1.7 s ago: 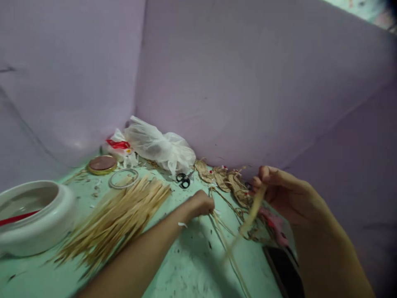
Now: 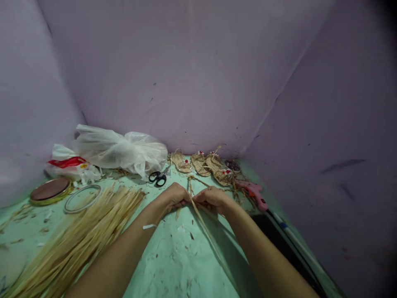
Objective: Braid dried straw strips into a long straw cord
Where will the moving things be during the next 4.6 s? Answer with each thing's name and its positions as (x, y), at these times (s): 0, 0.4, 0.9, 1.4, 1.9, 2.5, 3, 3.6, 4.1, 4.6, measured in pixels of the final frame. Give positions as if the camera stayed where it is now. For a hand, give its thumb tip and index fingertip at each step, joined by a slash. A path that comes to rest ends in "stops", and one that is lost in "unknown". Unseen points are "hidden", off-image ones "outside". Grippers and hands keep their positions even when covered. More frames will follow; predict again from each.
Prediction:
left hand: (191, 201)/(189, 201) (191, 201)/(190, 202) (191, 202)/(189, 203) (188, 203)/(190, 203) (189, 200)/(191, 202) (184, 202)/(182, 206) (200, 213)/(198, 212) (191, 205)/(191, 209) (191, 205)/(192, 208) (194, 204)/(193, 205)

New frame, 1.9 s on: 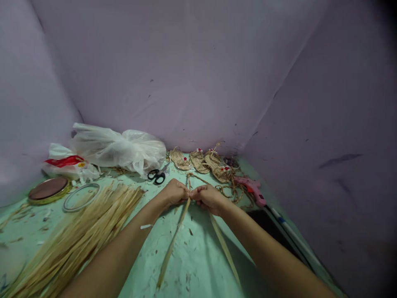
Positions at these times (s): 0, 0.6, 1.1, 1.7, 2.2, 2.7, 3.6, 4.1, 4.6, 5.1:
left hand: (188, 197)/(190, 199) (182, 199)/(181, 203) (198, 209)/(197, 208) (189, 202)/(190, 206) (189, 202)/(190, 205) (193, 201)/(191, 202) (193, 202)/(193, 207) (191, 204)/(190, 207) stops
right hand: (189, 197)/(192, 198) (190, 199)/(189, 200) (196, 202)/(191, 200) (193, 202)/(191, 204) (194, 205)/(193, 207) (199, 196)/(195, 197) (196, 204)/(195, 203) (194, 204)/(193, 205) (190, 208)/(190, 210) (195, 199)/(192, 200)

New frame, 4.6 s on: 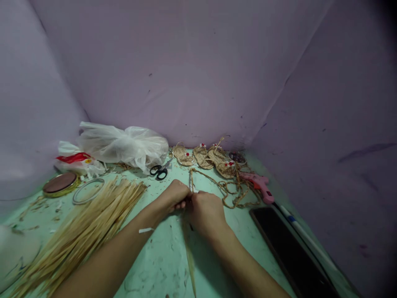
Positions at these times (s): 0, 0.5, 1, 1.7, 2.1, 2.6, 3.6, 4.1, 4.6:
left hand: (190, 198)/(190, 201) (191, 199)/(190, 200) (187, 203)/(186, 206) (196, 198)/(196, 203) (192, 203)/(191, 205) (190, 203)/(191, 206) (144, 180)/(144, 181) (109, 192)/(114, 191) (113, 193)/(114, 194)
right hand: (190, 203)/(191, 205) (196, 194)/(192, 195) (195, 201)/(195, 204) (191, 198)/(195, 202) (194, 203)/(196, 204) (195, 211)/(192, 213) (195, 202)/(196, 205) stops

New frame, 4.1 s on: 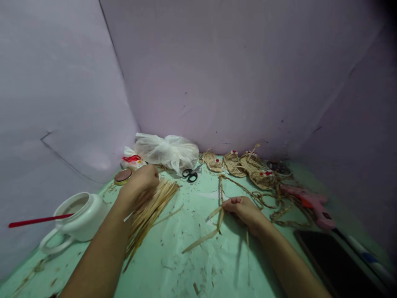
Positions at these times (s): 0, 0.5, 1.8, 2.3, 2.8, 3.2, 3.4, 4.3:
dried straw strip: hidden hidden (202, 229) (211, 234) (213, 237) (209, 235) (205, 231) (225, 245)
left hand: (153, 185)/(157, 185) (155, 186)/(156, 187) (220, 203)/(213, 206) (217, 205)/(217, 207) (224, 206)/(220, 211) (219, 205)/(217, 206) (218, 205)/(215, 204) (231, 209)/(220, 209)

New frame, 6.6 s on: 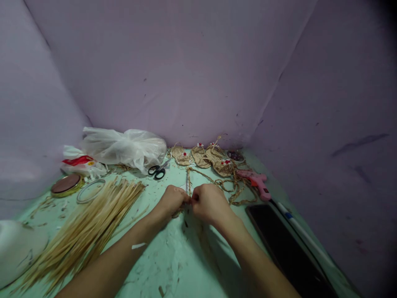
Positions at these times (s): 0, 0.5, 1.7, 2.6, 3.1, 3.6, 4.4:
right hand: (196, 202)/(195, 203) (197, 204)/(197, 205) (193, 200)/(192, 206) (190, 203)/(190, 206) (191, 200)/(190, 206) (191, 201)/(189, 206) (186, 218)/(184, 219)

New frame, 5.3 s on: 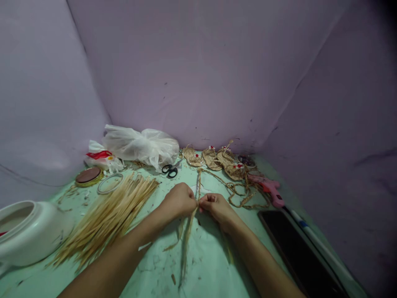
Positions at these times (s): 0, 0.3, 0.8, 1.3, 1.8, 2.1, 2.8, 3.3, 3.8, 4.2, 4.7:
braided straw cord: (198, 184) (200, 184) (200, 185) (201, 185) (199, 182) (198, 180) (197, 184) (188, 176) (184, 165) (183, 172) (190, 161)
left hand: (195, 208)/(195, 212) (208, 216)/(204, 221) (200, 210)/(199, 214) (200, 212)/(200, 214) (200, 211)/(199, 212) (196, 209)/(199, 210) (195, 207)/(196, 209) (168, 171)/(169, 173) (137, 151)/(140, 154) (172, 168)/(172, 172) (160, 159)/(160, 160)
right hand: (201, 205)/(201, 207) (203, 204)/(204, 205) (203, 210)/(202, 210) (204, 212)/(202, 214) (210, 170)/(203, 163) (206, 169)/(205, 169) (206, 177)/(206, 174) (197, 186)/(193, 187) (208, 175)/(206, 187) (195, 177)/(187, 177) (200, 173)/(200, 174)

